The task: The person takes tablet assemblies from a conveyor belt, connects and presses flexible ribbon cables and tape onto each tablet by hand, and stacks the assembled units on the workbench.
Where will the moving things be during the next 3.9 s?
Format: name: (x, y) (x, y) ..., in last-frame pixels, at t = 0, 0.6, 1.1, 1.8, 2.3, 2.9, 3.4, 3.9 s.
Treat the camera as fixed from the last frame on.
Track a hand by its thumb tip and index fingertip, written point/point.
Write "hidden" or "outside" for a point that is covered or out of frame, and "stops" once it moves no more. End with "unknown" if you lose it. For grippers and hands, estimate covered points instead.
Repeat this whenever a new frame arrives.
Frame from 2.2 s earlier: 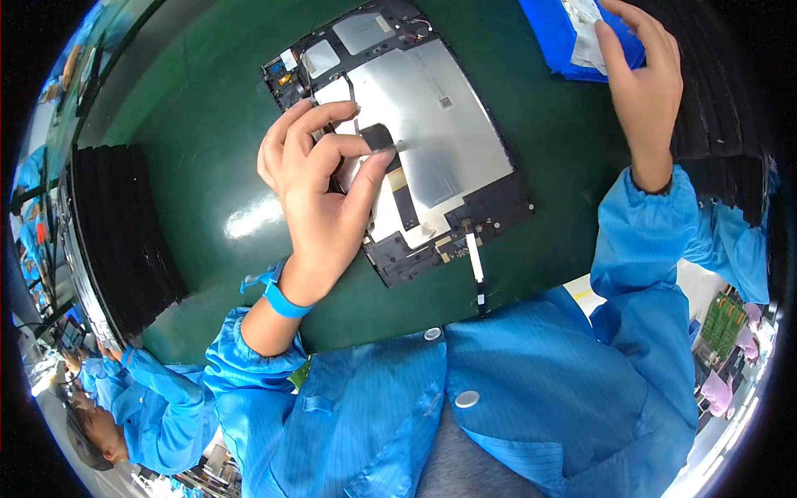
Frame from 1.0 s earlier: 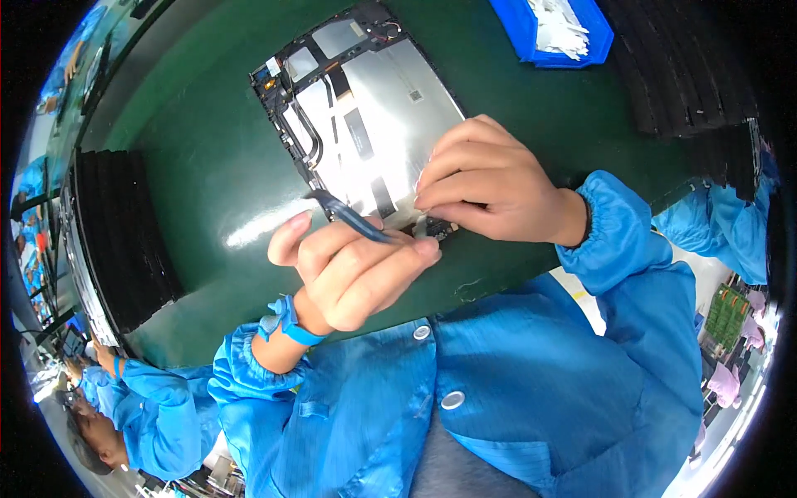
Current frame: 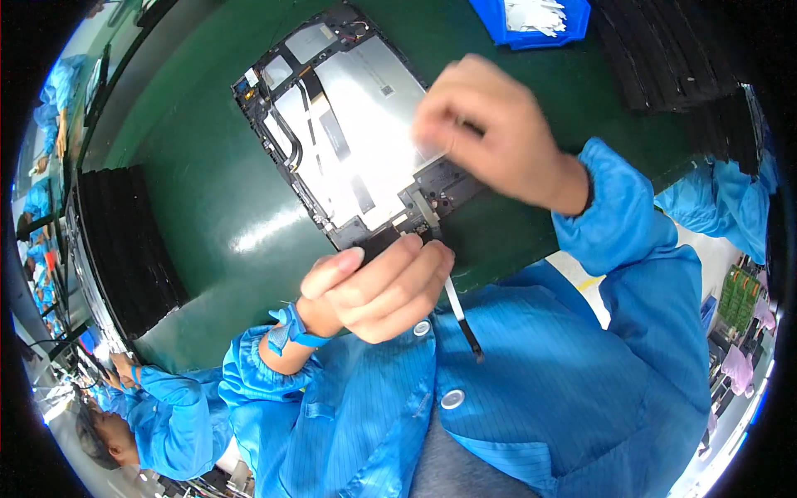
narrow black ribbon cable: (451, 289) (371, 125) (369, 125) (378, 129) (385, 129) (383, 136) stops
left hand: (422, 258)/(438, 267) (373, 126)/(356, 128) (372, 128)/(353, 133) (370, 132)/(346, 135) (365, 134)/(353, 141) stops
right hand: (425, 134)/(426, 124) (460, 160)/(456, 151) (442, 201)/(429, 189) (455, 203)/(427, 189) (469, 203)/(430, 193) (466, 214)/(427, 194) (462, 220)/(422, 199) (458, 220)/(421, 198)

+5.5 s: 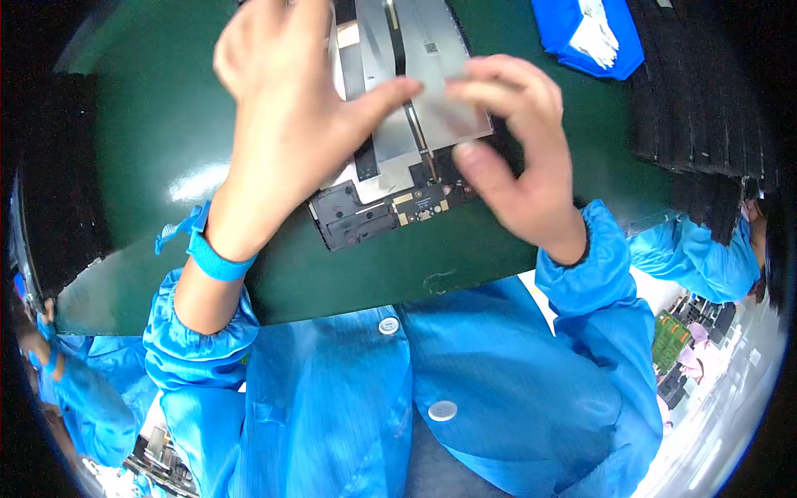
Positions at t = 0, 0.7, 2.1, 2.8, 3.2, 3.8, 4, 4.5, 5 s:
narrow black ribbon cable: (406, 93) (440, 71) (405, 92) (410, 91) (408, 94) (404, 96) (404, 98) (403, 92) (395, 84)
left hand: (413, 91)/outside (326, 75)/(285, 20) (403, 112)/(397, 103) (406, 104)/(378, 100) (398, 102)/(374, 100) (394, 106)/(366, 105) (389, 110)/(370, 99) (390, 92)/(375, 34) (399, 99)/(379, 88)
right hand: (463, 148)/(473, 99) (488, 76)/(497, 29) (436, 180)/(432, 162) (449, 173)/(439, 159) (449, 174)/(438, 160) (446, 179)/(435, 162) (443, 179)/(433, 162) (449, 178)/(439, 161) (437, 173)/(438, 160)

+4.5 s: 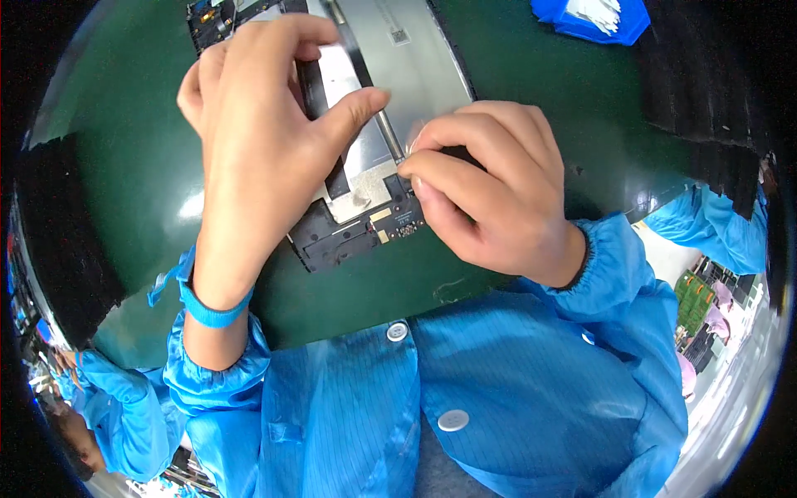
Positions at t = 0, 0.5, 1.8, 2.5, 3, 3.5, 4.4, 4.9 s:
open tablet assembly with silver backplate: (340, 100) (340, 100) (340, 100) (340, 100) (340, 47) hidden hidden hidden
narrow black ribbon cable: (371, 93) (358, 87) (363, 62) (379, 63) (408, 30) hidden hidden hidden
left hand: (354, 98)/(321, 38) (363, 105)/(337, 99) (354, 65)/(335, 44) (385, 103)/outside (248, 91)/(235, 59) (189, 76)/(202, 39) (253, 61)/(265, 48) (156, 72)/(152, 60)
right hand: (436, 182)/(420, 169) (421, 179)/(417, 168) (436, 175)/(422, 160) (440, 150)/(430, 140) (456, 34)/outside unknown

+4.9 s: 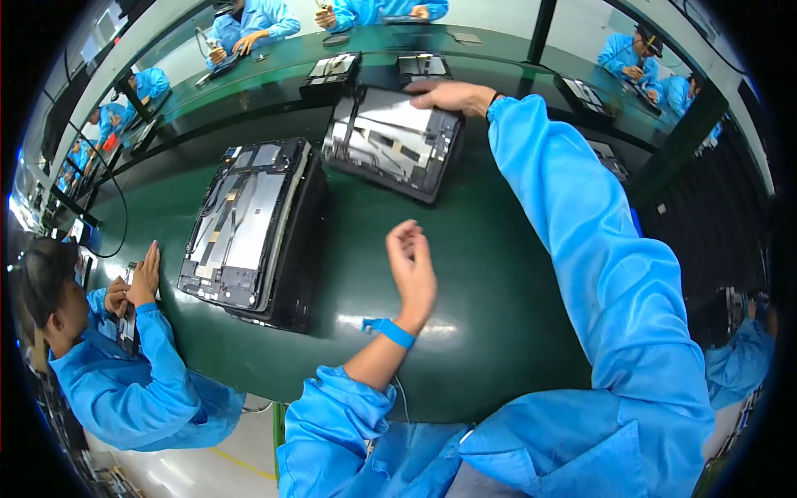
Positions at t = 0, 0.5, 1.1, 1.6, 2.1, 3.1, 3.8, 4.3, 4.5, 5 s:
open tablet assembly with silver backplate: (394, 139) (505, 222) (525, 309) stops
narrow black ribbon cable: hidden (542, 306) (542, 306) (542, 306) (542, 306) hidden (545, 392) (532, 400) (533, 316) (531, 317)
left hand: (421, 234)/(416, 223) (440, 259)/(461, 246) (496, 337)/(492, 299) (503, 373)/(510, 374) (518, 323)/(513, 318) (503, 312)/(507, 294) (527, 369)/(536, 363) (531, 371)/(540, 369) (534, 330)/(529, 327) (530, 326)/(528, 325)
right hand: (411, 105)/(405, 95) (550, 229)/(545, 203) (562, 329)/(563, 296) (526, 357)/(531, 347) (631, 250)/(634, 244) (534, 347)/(527, 325) (544, 361)/(547, 352) (598, 289)/(599, 285) (635, 255)/(638, 255) (544, 366)/(544, 358)

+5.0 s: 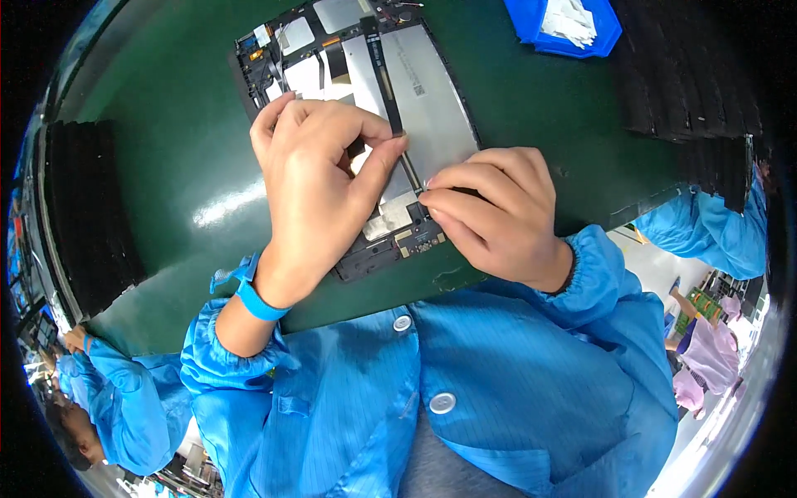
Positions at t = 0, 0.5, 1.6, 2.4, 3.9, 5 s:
open tablet assembly with silver backplate: (364, 131) (364, 131) (364, 131) (356, 130) (38, 247) (38, 247)
open tablet assembly with silver backplate: hidden hidden hidden hidden (147, 2) outside
left hand: (393, 144)/(385, 144) (390, 145)/(379, 145) (401, 146)/(382, 149) (275, 130)/(256, 98) (267, 90)/(277, 70) (289, 113)/(184, 77)
right hand: (444, 209)/(436, 200) (439, 208)/(437, 199) (439, 235)/(437, 210) (445, 95)/(446, 47) unknown

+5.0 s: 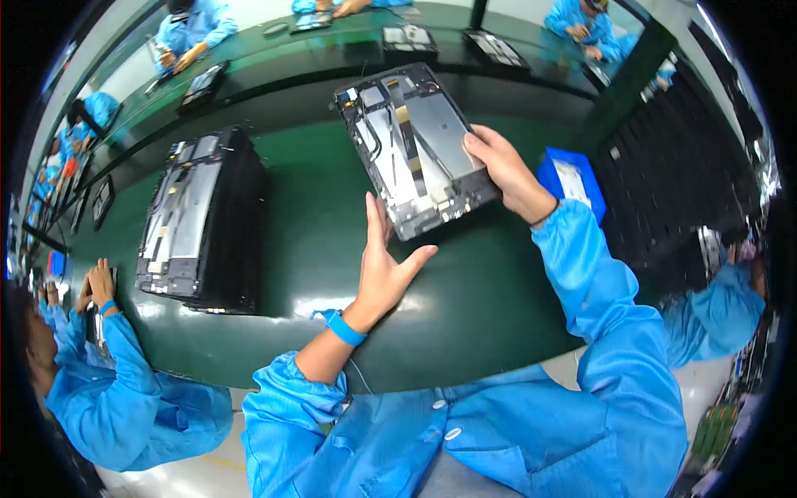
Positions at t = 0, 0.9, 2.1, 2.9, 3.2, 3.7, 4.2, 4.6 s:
open tablet assembly with silver backplate: (417, 147) (478, 261) stops
narrow black ribbon cable: (430, 149) (430, 149) (430, 149) (430, 149) (447, 199) (470, 281) (487, 374) (479, 373)
left hand: (433, 246)/(367, 194) (464, 291)/(458, 255) (466, 274)/(461, 268) (469, 276)/(470, 268) (460, 259)/(463, 238) (455, 268)/(456, 257) (488, 314)/(500, 307) (484, 319)/(497, 312)
right hand: (465, 136)/(457, 134) (524, 259)/(517, 235) (592, 191)/(596, 190) (501, 345)/(481, 318) (496, 288)/(483, 269) (496, 301)/(508, 297) (506, 312)/(512, 303) (510, 312)/(507, 302)

